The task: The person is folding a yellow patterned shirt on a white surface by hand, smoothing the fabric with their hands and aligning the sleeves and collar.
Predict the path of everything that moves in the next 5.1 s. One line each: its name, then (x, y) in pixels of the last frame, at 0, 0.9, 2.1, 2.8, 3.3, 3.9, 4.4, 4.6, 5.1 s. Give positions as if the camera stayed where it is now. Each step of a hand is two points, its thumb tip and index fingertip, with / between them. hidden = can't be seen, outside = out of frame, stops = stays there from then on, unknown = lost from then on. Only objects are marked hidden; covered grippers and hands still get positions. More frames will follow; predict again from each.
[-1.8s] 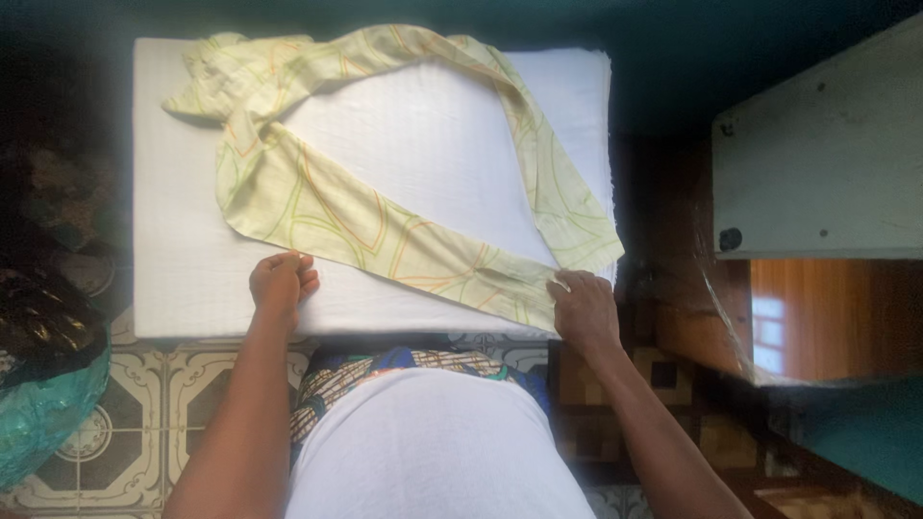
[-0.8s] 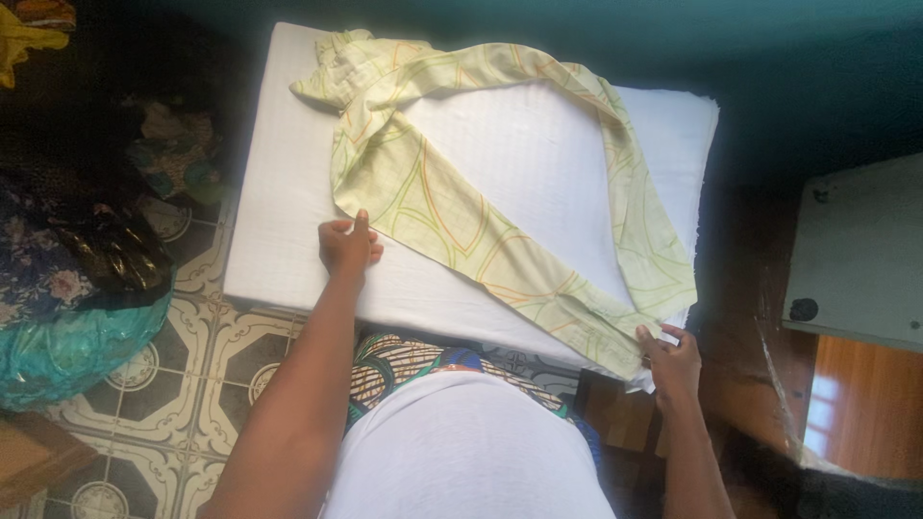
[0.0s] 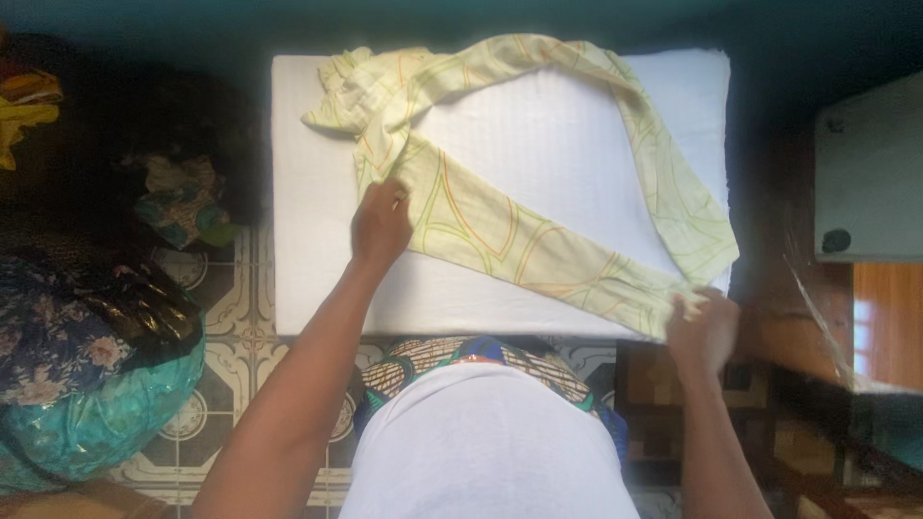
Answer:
yellow patterned shirt: (469, 205) (476, 205) (455, 201) (455, 191) (437, 176) (490, 219) stops
left hand: (403, 206)/(404, 199) (414, 246)/(405, 237) (371, 194)/(363, 194) (365, 187)/(359, 192) (359, 192)/(353, 187) (491, 235)/(483, 183) (489, 240)/(483, 187) (489, 240)/(482, 189) (486, 247)/(480, 195)
right hand: (674, 302)/(696, 294) (544, 261)/(564, 241) (433, 250)/(481, 215) (472, 210)/(526, 183) (417, 167)/(466, 128) (548, 251)/(597, 219) (502, 248)/(543, 209) (632, 275)/(685, 252) (563, 282)/(605, 245)

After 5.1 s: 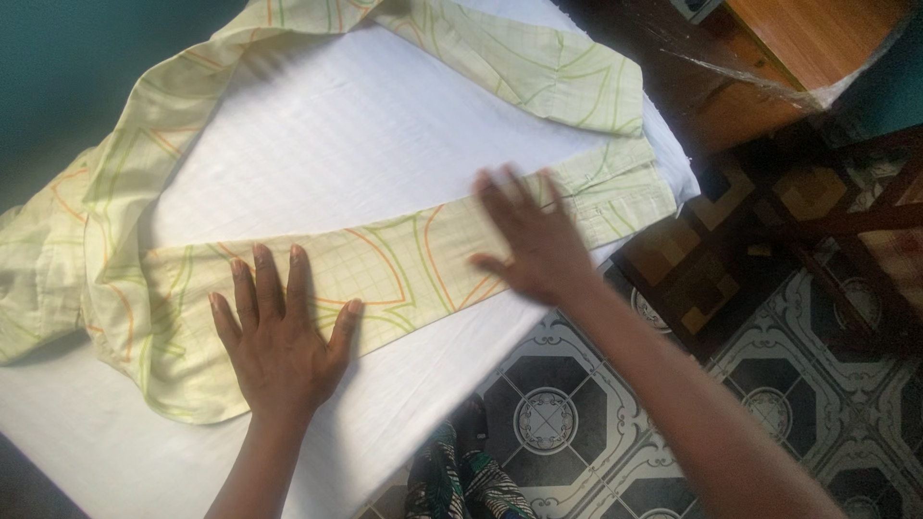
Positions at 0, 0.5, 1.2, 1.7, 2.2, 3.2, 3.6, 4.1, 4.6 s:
left hand: (354, 303)/(295, 249) (353, 299)/(294, 248) (356, 281)/(294, 228) (355, 271)/(287, 215) (296, 249)/(218, 188) (203, 264)/(177, 216) (259, 278)/(175, 221) (275, 283)/(197, 214) (237, 274)/(193, 223)
right hand: (472, 260)/(481, 182) (563, 178)/(592, 111) (459, 192)/(494, 121) (466, 194)/(497, 132) (460, 195)/(500, 127) (352, 216)/(361, 142) (398, 234)/(407, 153) (267, 294)/(258, 205) (484, 193)/(529, 120)

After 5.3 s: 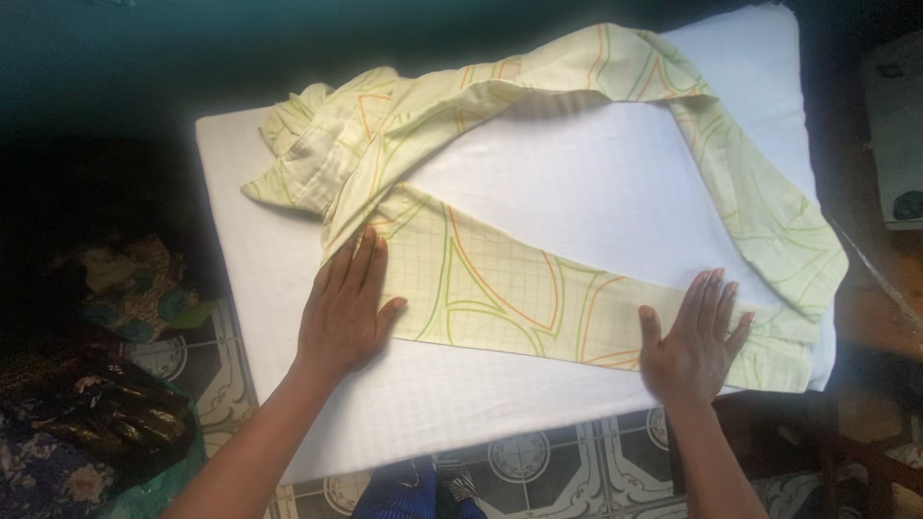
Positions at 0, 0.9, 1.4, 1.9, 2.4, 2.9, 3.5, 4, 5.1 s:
yellow patterned shirt: (483, 267) (483, 267) (483, 267) (483, 267) (455, 283) (387, 205) (514, 225) (503, 273) (501, 237)
left hand: (405, 295)/(376, 235) (404, 256)/(414, 208) (400, 247)/(403, 206) (423, 330)/(398, 314) (352, 322)/(323, 338) (317, 326)/(314, 336) (294, 370)/(308, 344) (392, 364)/(379, 346) (417, 326)/(399, 302)
right hand: (644, 307)/(710, 272) (634, 310)/(695, 268) (694, 342)/(747, 304) (758, 316)/(790, 296) (550, 169)/(550, 151) (506, 75)/(490, 76) (808, 280)/(794, 245) (589, 321)/(588, 308) (556, 321)/(558, 288)

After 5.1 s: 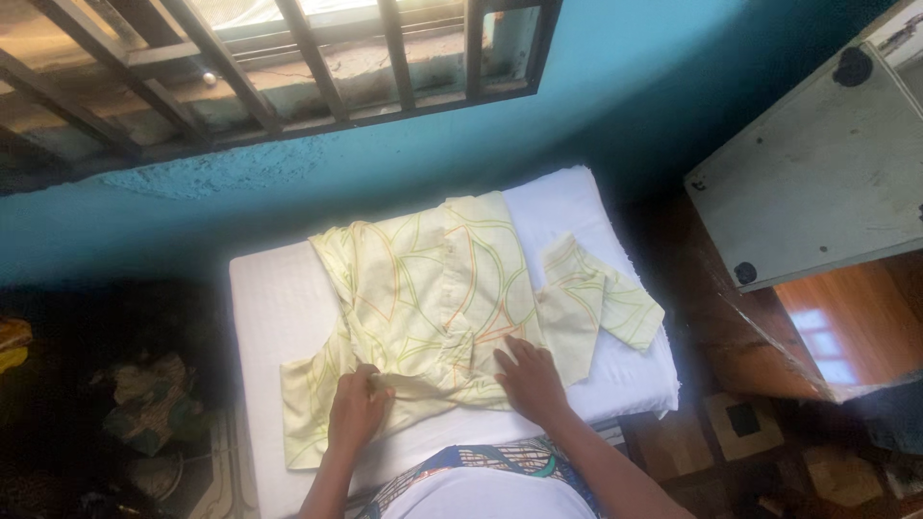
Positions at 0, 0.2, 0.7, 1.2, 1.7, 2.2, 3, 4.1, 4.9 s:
yellow patterned shirt: (444, 310) (455, 311) (448, 300) (438, 300) (434, 301) (429, 313) (478, 270) (443, 316) (443, 298)
left hand: (389, 389)/(375, 370) (380, 403)/(377, 394) (359, 399)/(357, 418) (375, 399)/(365, 405) (364, 402)/(351, 390) (331, 415)/(326, 405) (498, 391)/(515, 360) (372, 385)/(363, 373) (416, 375)/(411, 346)
right hand: (500, 379)/(499, 352) (533, 384)/(535, 356) (509, 348)/(510, 345) (488, 366)/(484, 366) (486, 376)/(486, 362) (494, 390)/(509, 369) (471, 394)/(472, 379) (527, 354)/(531, 351) (425, 381)/(418, 354)

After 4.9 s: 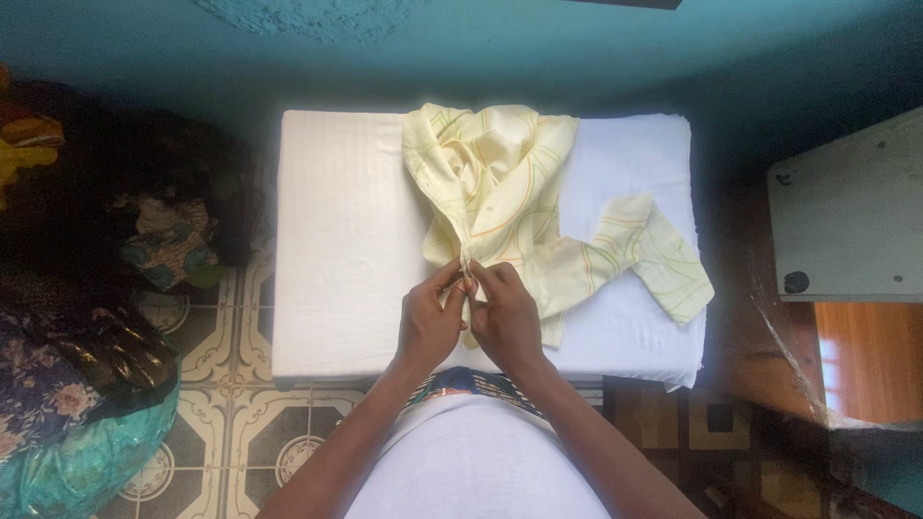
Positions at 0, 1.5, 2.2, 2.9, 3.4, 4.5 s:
yellow patterned shirt: (505, 216) (441, 238) (439, 255) (470, 256) (485, 234) (483, 231)
left hand: (465, 283)/(463, 255) (307, 313)/(337, 303) (279, 410)/(316, 396) (400, 379)/(413, 375) (372, 327)/(380, 309) (331, 141)/(346, 130)
right hand: (470, 292)/(470, 263) (462, 261)/(454, 235) (442, 270)/(426, 253) (545, 259)/(553, 225) (389, 333)/(358, 311) (489, 194)/(499, 189)

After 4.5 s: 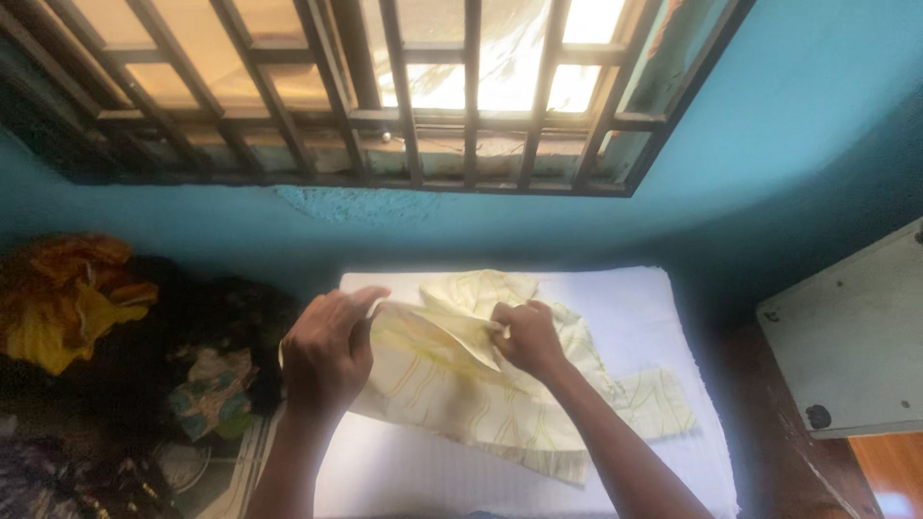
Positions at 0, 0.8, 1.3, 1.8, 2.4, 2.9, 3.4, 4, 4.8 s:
yellow patterned shirt: (483, 360) (487, 381) (465, 374) (456, 372) (459, 377) (528, 398) (602, 457) (461, 329) (468, 348)
left hand: (370, 299)/(380, 291) (317, 324)/(321, 318) (301, 325)/(306, 322) (285, 332)/(286, 337) (286, 345)/(287, 341) (376, 402)/(386, 394) (481, 476)/(486, 461) unknown
right hand: (490, 329)/(498, 324) (636, 336)/(635, 338) (619, 357)/(621, 358) (537, 397)/(533, 384) (578, 386)/(574, 387) (783, 446)/(781, 429) outside outside (508, 481)/(523, 465)

